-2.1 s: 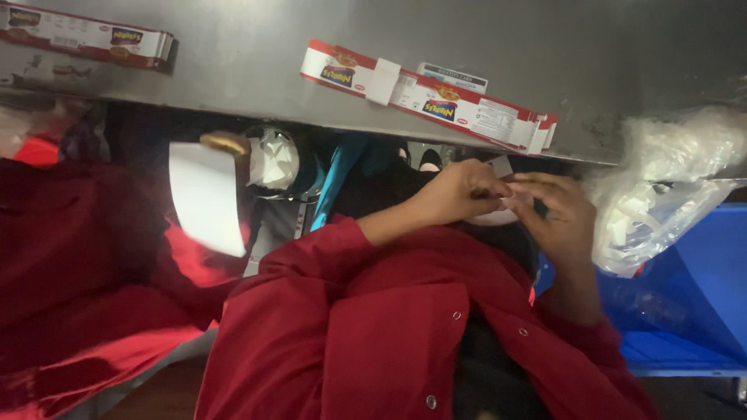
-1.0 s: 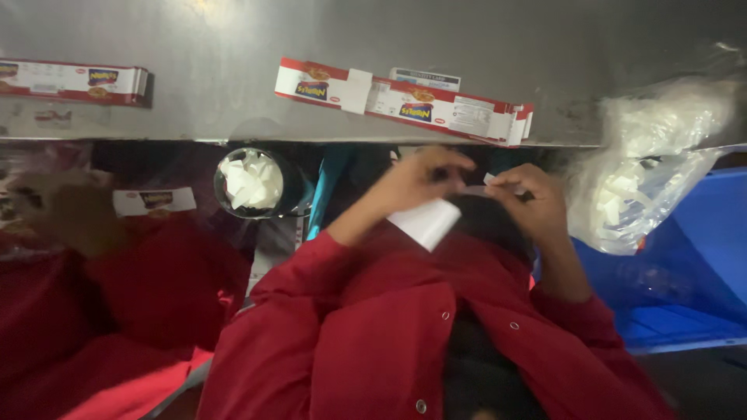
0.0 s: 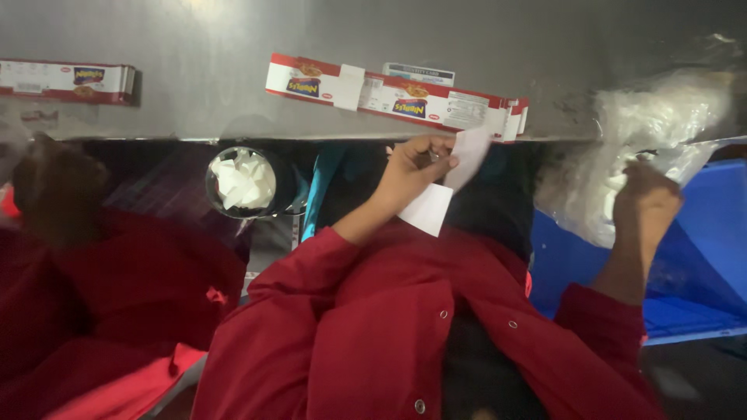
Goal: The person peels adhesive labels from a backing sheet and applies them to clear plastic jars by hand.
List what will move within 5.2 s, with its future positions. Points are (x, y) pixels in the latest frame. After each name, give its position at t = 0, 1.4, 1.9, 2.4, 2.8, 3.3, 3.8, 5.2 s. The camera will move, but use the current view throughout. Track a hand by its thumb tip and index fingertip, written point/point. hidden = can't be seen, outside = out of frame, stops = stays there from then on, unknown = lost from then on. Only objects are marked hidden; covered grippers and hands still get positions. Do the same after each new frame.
red and white printed label: (449, 184) (539, 202) (526, 195) (558, 156) (492, 212) (476, 207) (487, 171) hidden
clear plastic jar: hidden hidden hidden (463, 168) (464, 197) (470, 199) (485, 141) hidden
right hand: (627, 173)/(626, 169) (532, 209)/(532, 187) (529, 193)/(527, 186) (577, 188)/(574, 179) (530, 205)/(536, 195) (510, 199)/(513, 179) (482, 220)/(485, 215) (571, 153)/(571, 143)

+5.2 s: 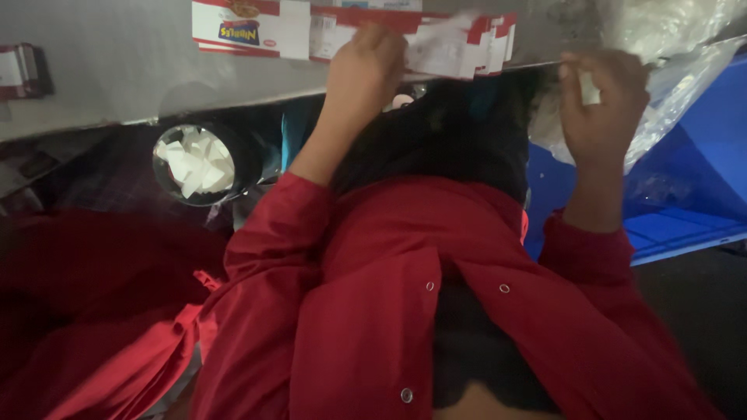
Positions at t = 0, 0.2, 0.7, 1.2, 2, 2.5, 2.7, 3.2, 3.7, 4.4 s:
red and white printed label: (426, 41) (425, 40) (498, 11) (417, 151) (471, 139) (445, 99) (428, 97) (379, 153) (433, 179) (449, 173)
small white backing strip: hidden hidden hidden hidden hidden (511, 117) (506, 110) (492, 92) (471, 121) (476, 109)
left hand: (394, 57)/(397, 48) (398, 58)/(395, 56) (387, 52)/(383, 13) (404, 103)/(436, 87) (460, 139)/(470, 126) (423, 108)/(431, 84) (396, 78)/(400, 75) (339, 101)/(355, 77) (449, 151)/(465, 132) (461, 144)/(473, 129)
right hand: (566, 70)/(566, 57) (515, 77)/(521, 62) (615, 26)/(622, 22) (508, 141)/(504, 130) (486, 123)/(484, 115) (536, 99)/(532, 92) (464, 150)/(467, 128) (482, 127)/(486, 117) (474, 133)/(481, 121) (497, 121)/(492, 117)

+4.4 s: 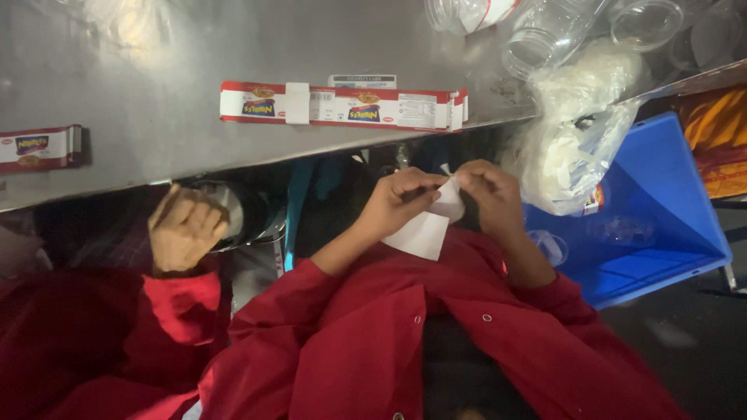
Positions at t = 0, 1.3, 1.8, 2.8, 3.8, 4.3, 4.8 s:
red and white printed label: (427, 224) (397, 207) (418, 235) (499, 142) (406, 201) (387, 172) (389, 171)
clear plastic jar: (551, 35) (551, 35) (471, 151) (398, 193) (402, 194) (377, 153) (383, 170)
left hand: (434, 198)/(443, 185) (397, 167)/(400, 153) (439, 208)/(417, 124) (391, 186)/(372, 134) (390, 209)/(395, 160) (369, 156)/(352, 127) (383, 164)/(388, 151)
right hand: (465, 178)/(460, 175) (520, 106)/(560, 59) (465, 183)/(500, 120) (528, 123)/(528, 127) (449, 182)/(440, 166) (425, 187)/(433, 168) (424, 187)/(441, 184)

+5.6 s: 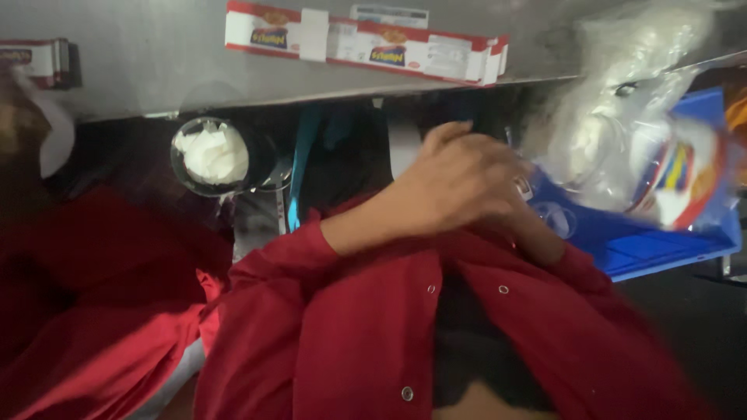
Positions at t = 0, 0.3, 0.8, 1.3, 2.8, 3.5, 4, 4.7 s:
red and white printed label: (404, 142) (471, 136) (459, 169) (446, 134) (419, 138) (429, 134) (548, 82) (569, 91)
clear plastic jar: hidden hidden hidden hidden outside outside outside (370, 104)
left hand: (493, 202)/(511, 172) (464, 172)/(469, 143) (458, 166)/(461, 157) (426, 128)/(427, 116) (410, 122)/(411, 118) (418, 120)/(413, 104) (306, 44)/outside (367, 111)/(338, 50)
right hand: (452, 179)/(453, 160) (493, 149)/(507, 117) (467, 157)/(470, 146) (497, 147)/(495, 138) (613, 88)/(620, 88) (476, 138)/(486, 117) (556, 110)/(559, 104) (598, 101)/(591, 98)

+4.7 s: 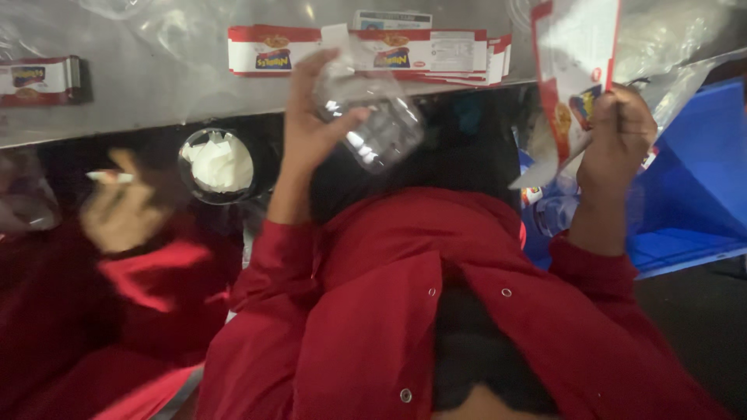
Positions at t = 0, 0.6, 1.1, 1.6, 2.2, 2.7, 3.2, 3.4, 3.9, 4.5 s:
red and white printed label: (574, 87) (478, 176) (457, 169) (454, 128) (462, 155) (549, 194) hidden hidden hidden hidden
clear plastic jar: (369, 111) (453, 159) (451, 161) (449, 93) (436, 145) (554, 196) hidden hidden hidden hidden
red and white printed label: hidden hidden hidden hidden hidden hidden (408, 63) (396, 68) (502, 47) (472, 161)
left hand: (367, 116)/(336, 57) (441, 168)/(451, 120) (424, 172)/(438, 119) (423, 123)/(394, 85) (445, 171)/(450, 154) (393, 87)/(393, 68) (387, 81)/(382, 74) (390, 85)/(381, 77) (383, 76)/(389, 59) (456, 179)/(465, 157)
right hand: (604, 97)/(597, 94) (516, 162)/(515, 147) (488, 152)/(487, 131) (468, 159)/(480, 142) (447, 193)/(479, 122) (547, 184)/(578, 124) (498, 142)/(505, 109) (475, 116)/(485, 86) (610, 93)/(615, 84) (488, 152)/(490, 138)

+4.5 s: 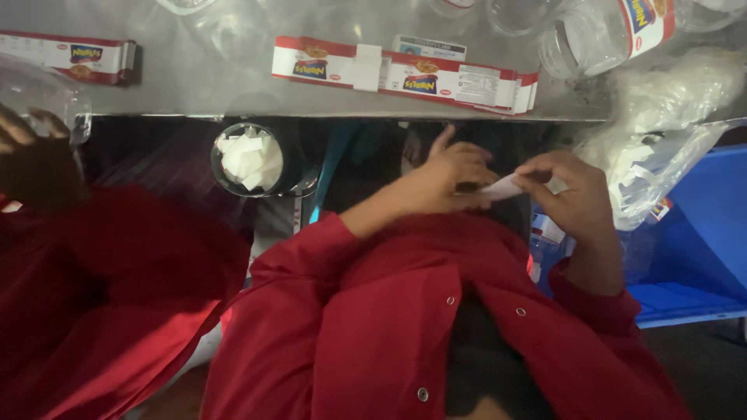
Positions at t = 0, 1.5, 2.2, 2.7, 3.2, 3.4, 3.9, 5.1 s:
red and white printed label: (500, 188) (446, 210) (469, 184) (461, 202) (509, 201) (605, 115) (534, 153) (650, 188)
clear plastic jar: (519, 12) (519, 12) (519, 12) (519, 12) (511, 57) (509, 74) (475, 175) (481, 185)
small white backing strip: hidden (520, 172) (597, 144) hidden hidden hidden hidden hidden
left hand: (481, 203)/(493, 183) (470, 189)/(484, 168) (470, 168)/(478, 143) (508, 163)/(519, 153) unknown
right hand: (517, 182)/(520, 169) (505, 175)/(512, 164) (612, 140)/(610, 138) (539, 170)/(540, 159) (550, 193)/(548, 186) (619, 160)/(615, 156) (585, 172)/(581, 167) (615, 222)/(619, 213)

